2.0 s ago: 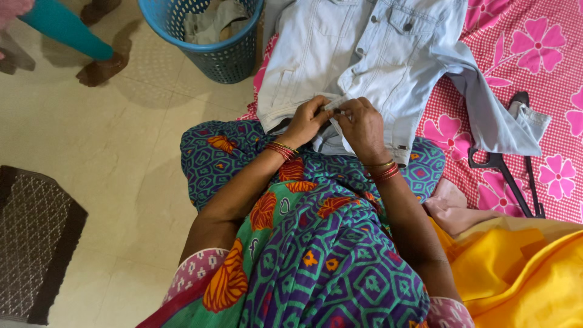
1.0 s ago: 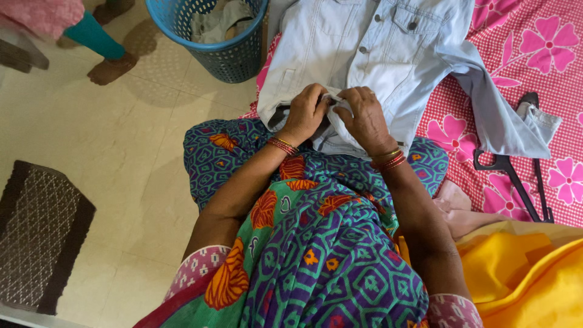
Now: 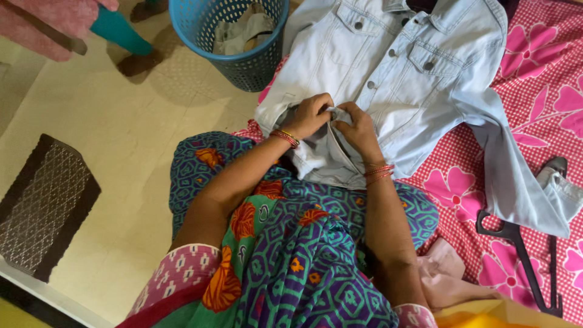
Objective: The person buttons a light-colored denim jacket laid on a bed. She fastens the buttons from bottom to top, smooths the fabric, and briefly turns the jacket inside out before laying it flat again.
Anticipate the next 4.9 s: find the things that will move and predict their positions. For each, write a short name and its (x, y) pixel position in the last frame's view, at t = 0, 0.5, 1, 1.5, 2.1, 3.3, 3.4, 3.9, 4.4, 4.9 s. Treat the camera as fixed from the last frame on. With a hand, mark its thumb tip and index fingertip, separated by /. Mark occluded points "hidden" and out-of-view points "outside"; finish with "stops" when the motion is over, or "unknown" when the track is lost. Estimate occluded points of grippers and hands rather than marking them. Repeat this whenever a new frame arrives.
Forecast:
light blue denim jacket: (384, 71) (385, 64) (387, 63) (385, 67) (386, 65) (360, 116) (361, 115) (377, 98) (376, 92) (357, 108)
left hand: (330, 114)/(328, 108) (335, 120)/(333, 111) (335, 115)/(333, 109) (338, 110)/(337, 106) (320, 126)/(322, 104) (280, 149)/(278, 141) (285, 146)/(278, 132) (277, 155)/(279, 121) (300, 117)/(296, 98) (337, 20)/outside
right hand: (335, 123)/(339, 110) (340, 115)/(344, 111) (341, 117)/(343, 109) (342, 115)/(346, 107) (333, 136)/(332, 132) (312, 182)/(320, 163) (311, 190)/(329, 159) (330, 182)/(337, 155) (388, 133)/(397, 122) (462, 57)/(491, 39)

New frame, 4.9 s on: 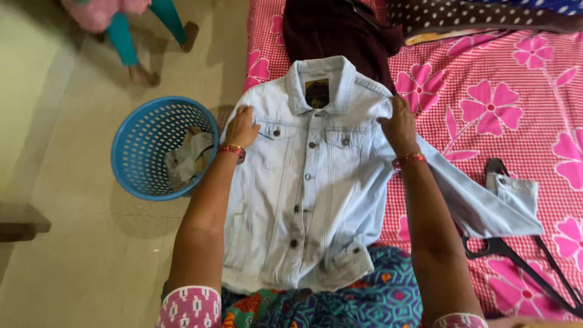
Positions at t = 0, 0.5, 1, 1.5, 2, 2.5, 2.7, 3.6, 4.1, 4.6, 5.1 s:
light blue denim jacket: (312, 186) (312, 188) (325, 181) (341, 137) (342, 140) (345, 144) (346, 151) (340, 153) (343, 147) stops
left hand: (259, 126)/(252, 107) (259, 112)/(250, 96) (260, 96)/(256, 82) (317, 134)/(305, 105) (285, 211)/(273, 182) (282, 232)/(275, 198) (275, 244)/(270, 214) (248, 223)/(242, 208) (240, 222)/(238, 208) (296, 239)/(287, 209) (302, 248)/(295, 211)
right hand: (377, 118)/(391, 98) (365, 133)/(374, 120) (459, 100)/(457, 105) (371, 121)/(389, 102) (388, 211)/(408, 205) (419, 228)/(417, 218) (425, 225)/(422, 212) (286, 236)/(280, 218) (288, 236)/(281, 228) (333, 192)/(334, 185) (310, 203)/(316, 188)

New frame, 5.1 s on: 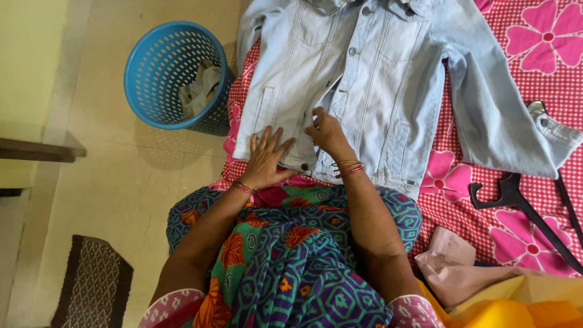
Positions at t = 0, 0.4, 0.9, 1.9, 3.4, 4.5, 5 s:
light blue denim jacket: (349, 69) (348, 68) (347, 67) (348, 74) (342, 79) stops
left hand: (297, 173)/(292, 138) (310, 154)/(300, 136) (259, 120)/(261, 118) (317, 187)/(316, 161) (324, 103)/(327, 92) (324, 100)/(327, 94) (330, 98)/(328, 94)
right hand: (308, 130)/(316, 114) (305, 131)/(310, 115) (327, 126)/(323, 115) (323, 133)/(318, 120) (329, 107)/(332, 102) (332, 105)/(335, 100) (335, 106)/(337, 100)

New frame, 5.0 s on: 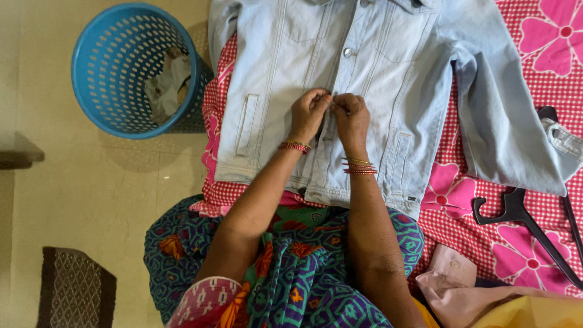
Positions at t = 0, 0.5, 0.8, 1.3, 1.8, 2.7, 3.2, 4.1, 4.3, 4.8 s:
left hand: (329, 97)/(327, 92) (324, 98)/(322, 95) (324, 100)/(323, 96) (321, 99)/(324, 93) (323, 104)/(325, 95) (323, 101)/(321, 95) (326, 102)/(324, 93) (322, 95)/(317, 86) (316, 104)/(314, 94) (310, 133)/(312, 113)
right hand: (335, 106)/(338, 100) (335, 104)/(336, 100) (334, 107)/(338, 101) (335, 107)/(337, 99) (338, 102)/(339, 104) (339, 102)/(341, 99) (334, 106)/(334, 99) (334, 110)/(333, 100) (334, 113)/(336, 105) (316, 131)/(332, 128)

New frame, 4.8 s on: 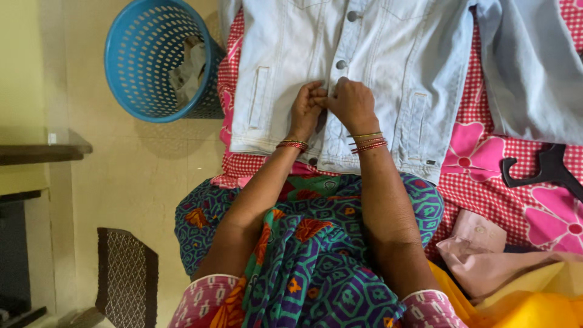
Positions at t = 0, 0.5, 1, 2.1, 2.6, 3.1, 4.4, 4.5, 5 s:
left hand: (321, 106)/(320, 84) (321, 102)/(320, 86) (322, 102)/(321, 87) (325, 113)/(322, 110) (325, 115)/(321, 112) (324, 116)/(324, 112) (326, 108)/(323, 106) (327, 106)/(324, 104) (327, 111)/(322, 100)
right hand: (325, 101)/(341, 96) (346, 101)/(346, 97) (336, 103)/(340, 104) (341, 113)/(345, 111) (336, 114)/(345, 113) (335, 113)/(337, 114) (334, 105)/(338, 105) (332, 107)/(337, 105) (339, 100)/(337, 99)

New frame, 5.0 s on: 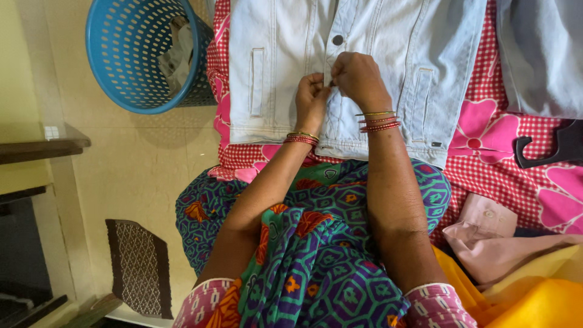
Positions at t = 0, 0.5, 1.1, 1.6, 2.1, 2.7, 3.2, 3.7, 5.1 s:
light blue denim jacket: (348, 20) (344, 23) (343, 25) (341, 24) (342, 19) (346, 24) (347, 27) (354, 23) (361, 34)
left hand: (327, 89)/(322, 77) (331, 87)/(319, 75) (330, 84)/(320, 75) (328, 91)/(319, 75) (327, 82)/(319, 69) (328, 89)/(321, 67) (325, 87)/(322, 68) (330, 124)/(325, 104) (329, 142)/(330, 130)
right hand: (339, 75)/(336, 74) (335, 78)/(332, 76) (333, 71)/(331, 72) (334, 74)/(332, 71) (332, 75)/(334, 70) (338, 70)/(337, 72) (340, 67)/(340, 69) (341, 74)/(346, 70) (347, 114)/(350, 101)

